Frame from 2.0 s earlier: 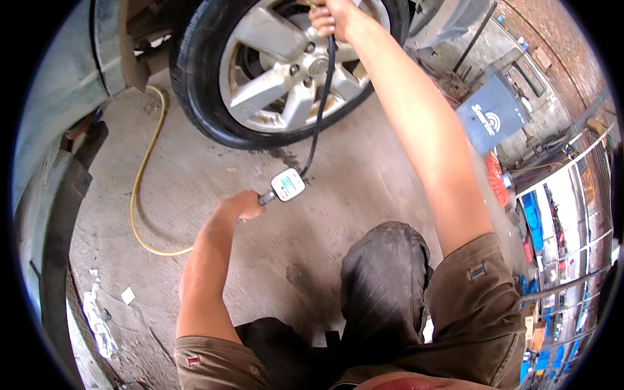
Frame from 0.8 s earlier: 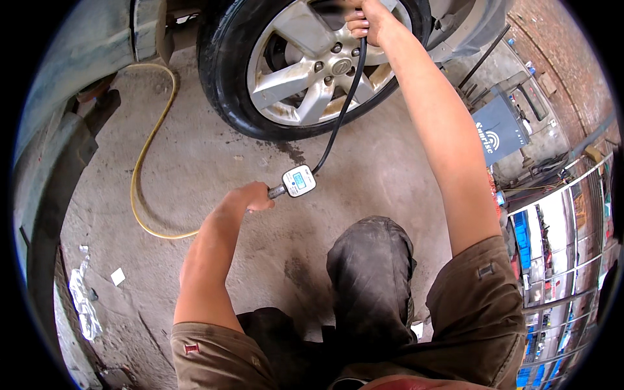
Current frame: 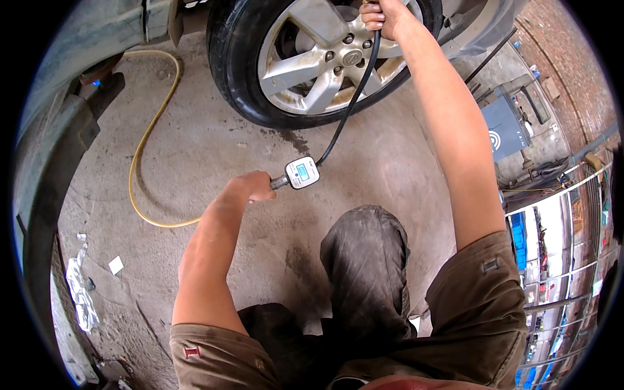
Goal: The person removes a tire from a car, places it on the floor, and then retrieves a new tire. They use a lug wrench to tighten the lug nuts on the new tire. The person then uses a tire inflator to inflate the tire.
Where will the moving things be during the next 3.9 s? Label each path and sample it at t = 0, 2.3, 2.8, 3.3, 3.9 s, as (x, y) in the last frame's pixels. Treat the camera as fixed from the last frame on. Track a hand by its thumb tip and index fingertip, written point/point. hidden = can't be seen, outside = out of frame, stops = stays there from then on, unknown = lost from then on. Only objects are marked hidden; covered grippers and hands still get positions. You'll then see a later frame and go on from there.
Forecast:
yellow air hose: (135, 161) (157, 156) (157, 156) (148, 150) (141, 155)
left hand: (271, 196)/(262, 196) (278, 189)/(270, 186) stops

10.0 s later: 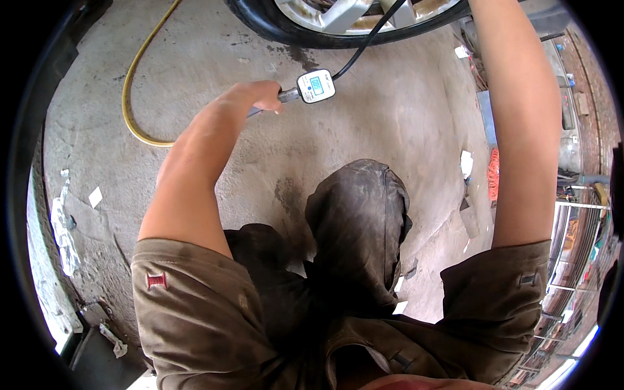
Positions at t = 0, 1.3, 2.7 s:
digital tire inflator with black hose: (315, 87) (323, 106) (463, 176)
yellow air hose: (128, 83) (132, 66) (503, 255)
left hand: (279, 111)/(273, 103) (277, 128)/(269, 126) (464, 194)/(453, 201)
right hand: outside (449, 81)/(426, 60) (469, 222)/(457, 209)

